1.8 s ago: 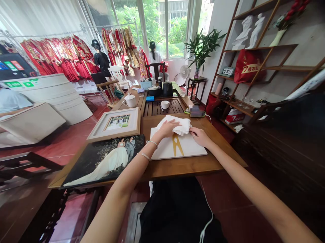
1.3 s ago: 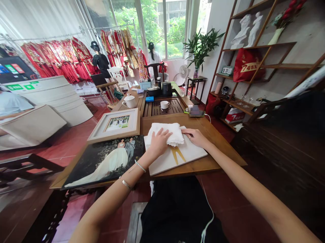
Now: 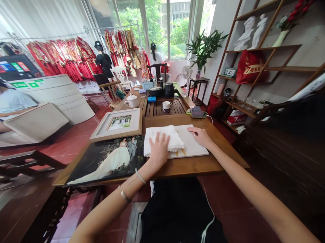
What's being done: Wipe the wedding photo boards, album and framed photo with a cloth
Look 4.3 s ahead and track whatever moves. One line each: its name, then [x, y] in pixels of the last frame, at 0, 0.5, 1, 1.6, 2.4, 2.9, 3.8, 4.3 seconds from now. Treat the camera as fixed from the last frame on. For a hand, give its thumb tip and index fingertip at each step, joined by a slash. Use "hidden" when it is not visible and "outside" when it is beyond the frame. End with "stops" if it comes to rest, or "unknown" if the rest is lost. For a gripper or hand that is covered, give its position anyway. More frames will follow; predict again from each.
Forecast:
white folded cloth: [164, 140] [165, 150] [162, 128] [164, 156] [167, 128] [176, 149] [173, 130] [192, 154]
left hand: [162, 148]/[170, 137] [162, 163]/[172, 145] [161, 136]/[168, 125] [160, 169]/[172, 151] [168, 137]/[174, 126] [173, 163]/[183, 147] [176, 139]/[179, 128] [198, 165]/[198, 150]

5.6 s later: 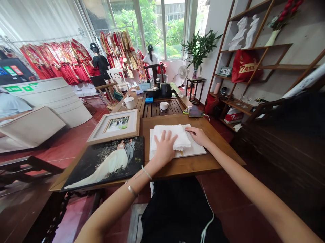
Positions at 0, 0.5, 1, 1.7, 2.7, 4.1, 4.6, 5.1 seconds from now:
white folded cloth: [172, 137] [167, 148] [162, 131] [164, 153] [168, 139] [178, 133] [187, 158] [163, 143]
left hand: [170, 149]/[177, 136] [164, 161]/[175, 145] [162, 140]/[168, 129] [160, 168]/[172, 149] [167, 152]/[174, 136] [180, 142]/[183, 133] [191, 174]/[196, 156] [162, 155]/[169, 140]

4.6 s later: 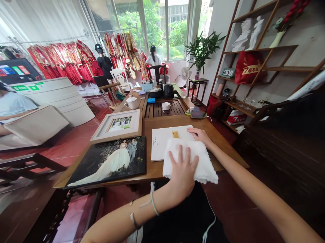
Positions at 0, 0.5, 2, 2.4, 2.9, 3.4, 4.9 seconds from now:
white folded cloth: [189, 159] [165, 144] [163, 128] [165, 140] [170, 157] [173, 130] [177, 130]
left hand: [193, 175]/[198, 157] [163, 155]/[171, 141] [164, 137]/[169, 127] [165, 151]/[171, 136] [169, 173]/[178, 151] [176, 139]/[178, 128] [179, 138]/[183, 129]

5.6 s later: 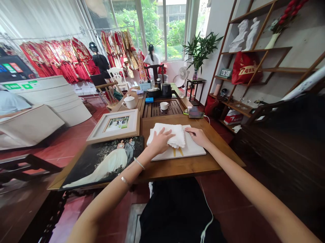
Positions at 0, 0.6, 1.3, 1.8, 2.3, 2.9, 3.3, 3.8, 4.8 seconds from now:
white folded cloth: [167, 136] [167, 145] [161, 140] [165, 160] [162, 132] [175, 148] [174, 145] [173, 130] [171, 154]
left hand: [165, 145]/[176, 135] [165, 158]/[174, 142] [160, 151]/[168, 137] [161, 183]/[174, 156] [164, 142]/[168, 130] [173, 162]/[182, 146] [174, 158]/[181, 143] [178, 136]/[179, 129] [169, 167]/[180, 151]

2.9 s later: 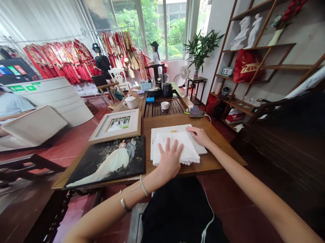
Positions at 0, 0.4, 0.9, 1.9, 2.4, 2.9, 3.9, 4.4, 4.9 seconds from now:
white folded cloth: [176, 148] [175, 145] [174, 129] [172, 153] [160, 129] [163, 151] [172, 130] [179, 158] [174, 134]
left hand: [174, 161]/[182, 145] [175, 158]/[181, 143] [179, 136]/[180, 128] [170, 166]/[181, 150] [160, 136]/[166, 127] [160, 169]/[171, 148] [173, 140]/[178, 129] [182, 173]/[186, 153] [180, 143]/[179, 131]

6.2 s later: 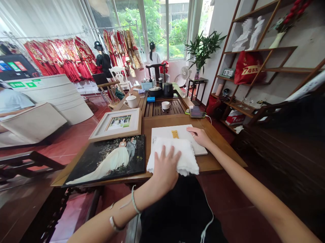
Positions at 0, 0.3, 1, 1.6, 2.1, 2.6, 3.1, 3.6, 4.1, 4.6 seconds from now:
white folded cloth: [173, 155] [164, 135] [163, 150] [171, 151] [171, 132] [186, 157] [171, 143] [174, 126] [170, 131] [168, 146]
left hand: [172, 168]/[180, 151] [166, 145]/[170, 133] [161, 164]/[170, 146] [171, 165]/[177, 147] [176, 142]/[180, 130] [185, 173]/[199, 159] [162, 150]/[174, 141] [171, 131]/[179, 125] [170, 137]/[172, 132] [168, 157]/[171, 144]

